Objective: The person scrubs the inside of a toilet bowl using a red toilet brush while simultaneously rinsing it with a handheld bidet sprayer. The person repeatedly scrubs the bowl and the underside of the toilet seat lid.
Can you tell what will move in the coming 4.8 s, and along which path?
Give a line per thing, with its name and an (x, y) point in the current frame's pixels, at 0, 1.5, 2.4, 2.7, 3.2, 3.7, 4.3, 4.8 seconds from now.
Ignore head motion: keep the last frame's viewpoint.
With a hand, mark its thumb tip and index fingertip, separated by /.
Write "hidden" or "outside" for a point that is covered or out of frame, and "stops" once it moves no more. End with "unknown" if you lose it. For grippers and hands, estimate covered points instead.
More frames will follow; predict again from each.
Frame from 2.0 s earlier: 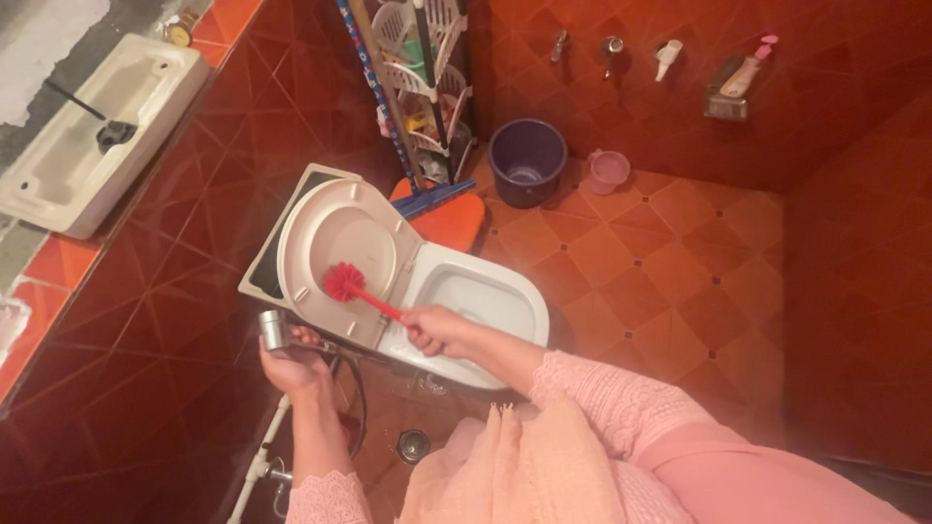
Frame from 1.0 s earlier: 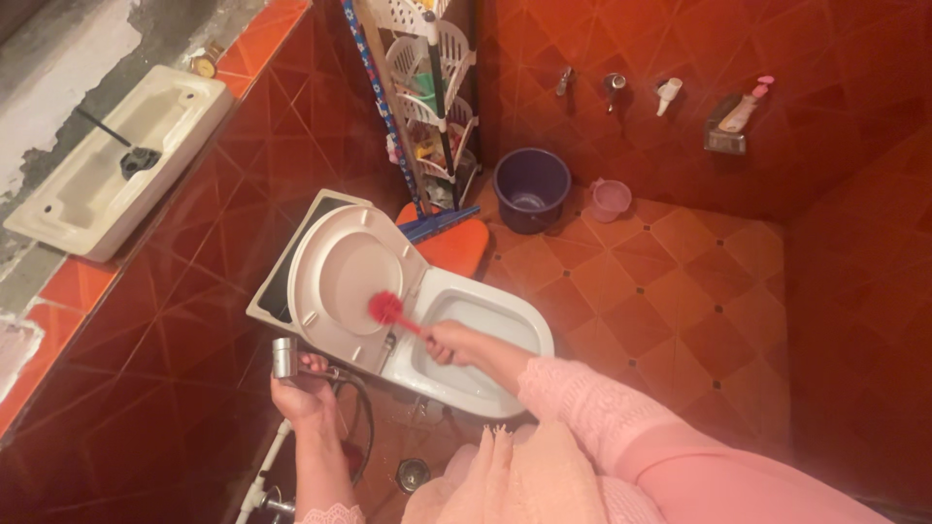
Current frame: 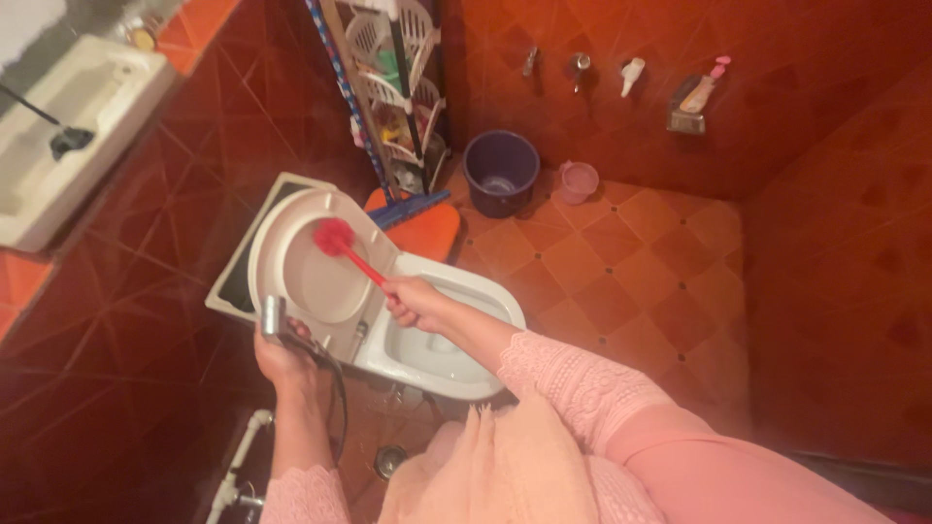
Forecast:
red toilet brush: (352, 256) (354, 301) (431, 317) (453, 318) stops
chrome handheld bidet sprayer: (280, 323) (295, 347) (361, 320) (371, 312) (364, 308) (370, 310) (359, 302) (290, 293)
left hand: (260, 318)/(279, 315) (274, 355)/(299, 345) (345, 309)/(352, 327) (355, 306)/(360, 320) (354, 305)/(347, 312) (352, 298)/(359, 317) (342, 296)/(348, 311) (259, 286)/(274, 307)
right hand: (385, 286)/(385, 289) (400, 325)/(387, 323) (476, 346)/(460, 331) (503, 348)/(483, 332) (501, 346)/(483, 328) (496, 347)/(479, 328) (500, 348)/(484, 334) (500, 346)/(486, 332)

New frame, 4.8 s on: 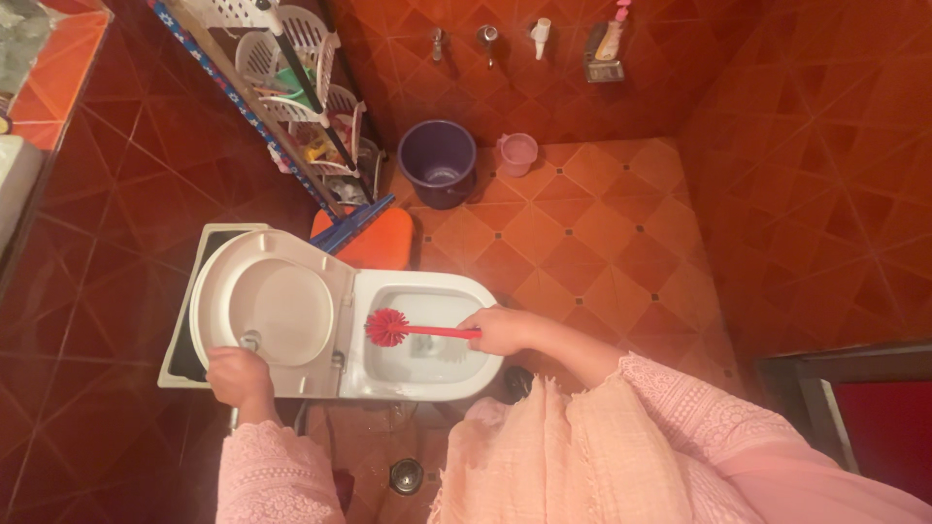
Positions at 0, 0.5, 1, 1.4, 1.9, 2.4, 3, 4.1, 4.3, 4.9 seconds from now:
chrome handheld bidet sprayer: (249, 345) (231, 324) (252, 308) (257, 342) (262, 364) (231, 345) (241, 312) (267, 304) (269, 304) (195, 348)
left hand: (213, 347)/(236, 364) (190, 322)/(218, 342) (218, 298)/(235, 323) (227, 325)/(236, 350) (230, 347)/(240, 371) (196, 328)/(208, 357) (205, 295)/(221, 324) (237, 286)/(250, 314) (239, 286)/(251, 315) (154, 336)/(172, 366)

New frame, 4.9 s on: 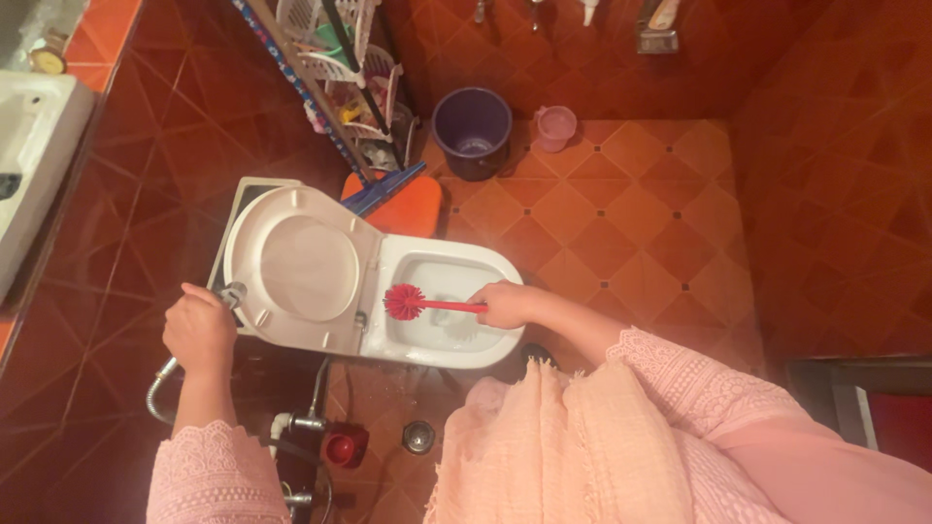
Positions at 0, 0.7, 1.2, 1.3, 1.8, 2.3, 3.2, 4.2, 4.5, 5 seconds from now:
red toilet brush: (434, 304) (419, 317) (397, 335) (391, 324) (393, 321) (388, 329) (403, 333) (446, 303) (463, 296) (481, 293)
chrome handheld bidet sprayer: (229, 298) (276, 335) (329, 346) (335, 346) (349, 355) (358, 358) (365, 361) (365, 341) (359, 304) (366, 277)
left hand: (191, 282)/(207, 313) (247, 318)/(258, 344) (309, 333)/(316, 356) (315, 333)/(322, 355) (333, 346)/(340, 367) (341, 348)/(346, 370) (348, 349)/(353, 374) (345, 324)/(350, 351) (339, 286)/(345, 312) (346, 258)/(353, 285)
right hand: (482, 320)/(468, 309) (467, 330)/(453, 322) (438, 349)/(428, 345) (429, 342)/(420, 337) (417, 333)/(416, 335) (417, 342)/(412, 344) (443, 349)/(434, 344) (488, 329)/(481, 320) (501, 324)/(496, 313) (517, 322)/(510, 312)

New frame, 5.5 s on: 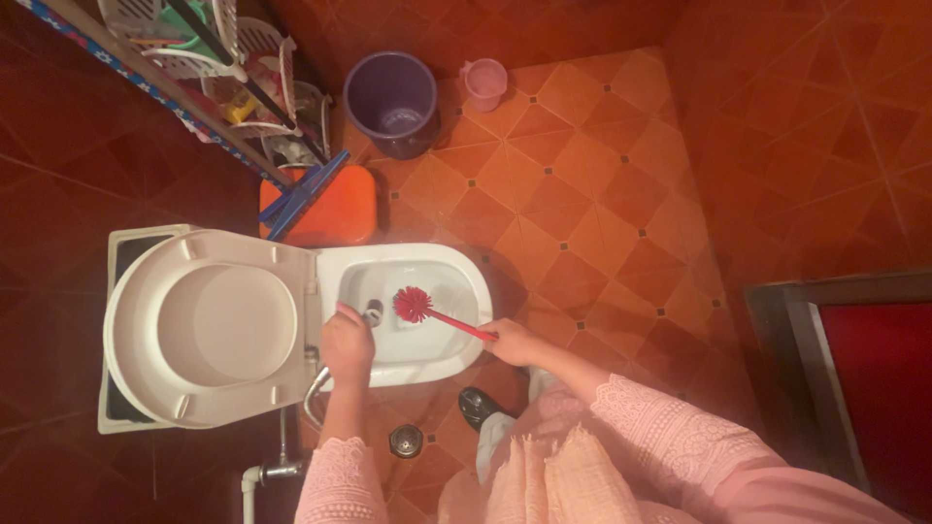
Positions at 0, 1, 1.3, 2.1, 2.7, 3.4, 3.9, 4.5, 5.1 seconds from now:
red toilet brush: (441, 317) (453, 317) (451, 315) (455, 355) (466, 334) (382, 292) (402, 353) (391, 324) (396, 312)
chrome handheld bidet sprayer: (370, 316) (421, 358) (426, 357) (406, 379) (393, 384) (375, 390) (364, 391) (370, 371) (369, 367)
left hand: (344, 302)/(354, 326) (402, 339)/(407, 364) (410, 339)/(413, 363) (392, 367)/(396, 383) (378, 374)/(383, 392) (355, 383)/(361, 396) (347, 381)/(351, 401) (354, 354)/(358, 376) (353, 351)/(355, 368)
right hand: (484, 343)/(476, 334) (490, 341)/(482, 333) (491, 340)/(485, 331) (497, 373)/(486, 368) (478, 369)/(483, 358) (401, 307)/(399, 316) (437, 362)/(430, 363) (427, 345)/(421, 346) (427, 332)/(421, 333)

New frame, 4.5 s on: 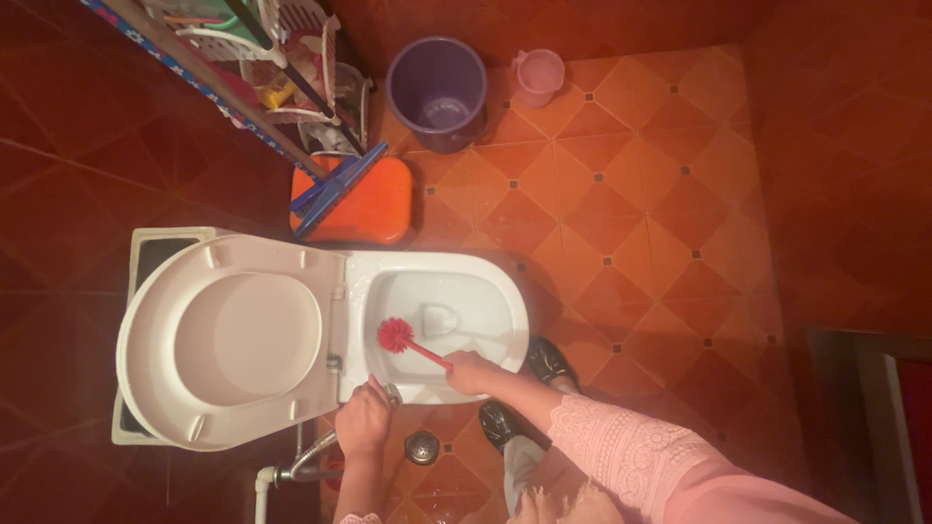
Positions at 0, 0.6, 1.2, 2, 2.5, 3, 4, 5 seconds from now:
red toilet brush: (414, 345) (419, 330) (405, 337) (400, 373) (393, 308) (455, 360) (446, 371) (313, 365)
chrome handheld bidet sprayer: (389, 396) (388, 392) (378, 408) (374, 418) (375, 424) (377, 426) (348, 430) (318, 378)
left hand: (374, 378)/(375, 399) (373, 375)/(373, 391) (363, 400)/(366, 414) (356, 410)/(360, 423) (356, 419)/(360, 431) (358, 422)/(364, 433) (317, 425)/(345, 435) (318, 383)/(344, 397)
right hand: (450, 372)/(444, 371) (451, 355)/(445, 355) (449, 369)/(440, 363) (450, 398)/(441, 395) (415, 333)/(412, 338) (471, 376)/(466, 373) (486, 381)/(467, 372) (356, 454)/(354, 439)

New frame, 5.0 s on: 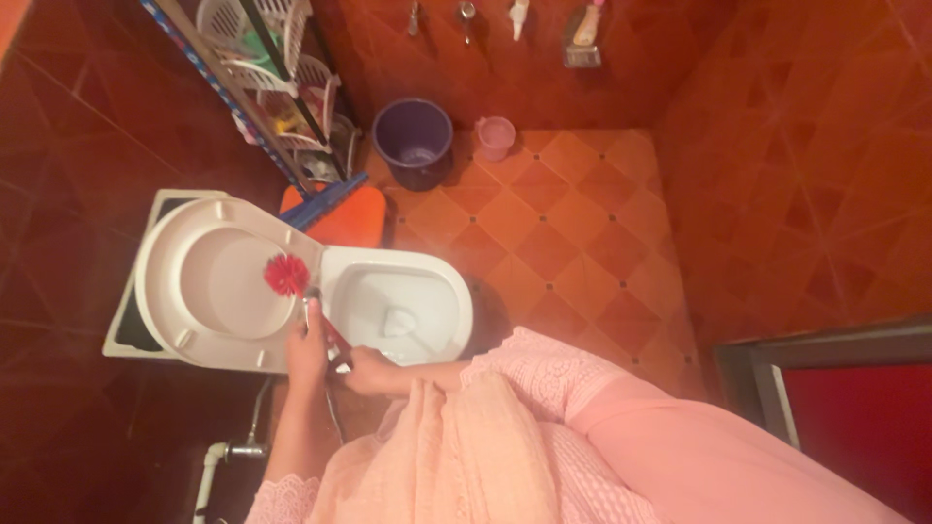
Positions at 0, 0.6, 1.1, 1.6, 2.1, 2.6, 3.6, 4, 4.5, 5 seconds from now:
red toilet brush: (307, 301) (363, 350) (393, 327) (405, 327) (407, 294) (409, 295) (414, 300) (412, 302) (438, 284) (471, 311)
chrome handheld bidet sprayer: (312, 304) (347, 326) (345, 331) (358, 307) (364, 281) (365, 286) (356, 299) (352, 302) (356, 315) (355, 329)
left hand: (312, 303)/(329, 328) (346, 332)/(358, 342) (343, 332)/(354, 345) (355, 308)/(363, 324) (361, 282)/(368, 300) (365, 285)/(371, 300) (356, 301)/(363, 313) (353, 304)/(359, 316) (356, 315)/(361, 331) (355, 331)/(355, 344)
right hand: (333, 377)/(331, 371) (397, 378)/(380, 350) (450, 354)/(438, 348) (462, 347)/(445, 337) (461, 318)/(446, 311) (468, 321)/(447, 309) (460, 318)/(459, 318) (462, 317)/(459, 311) (487, 317)/(467, 297) (507, 339)/(505, 336)

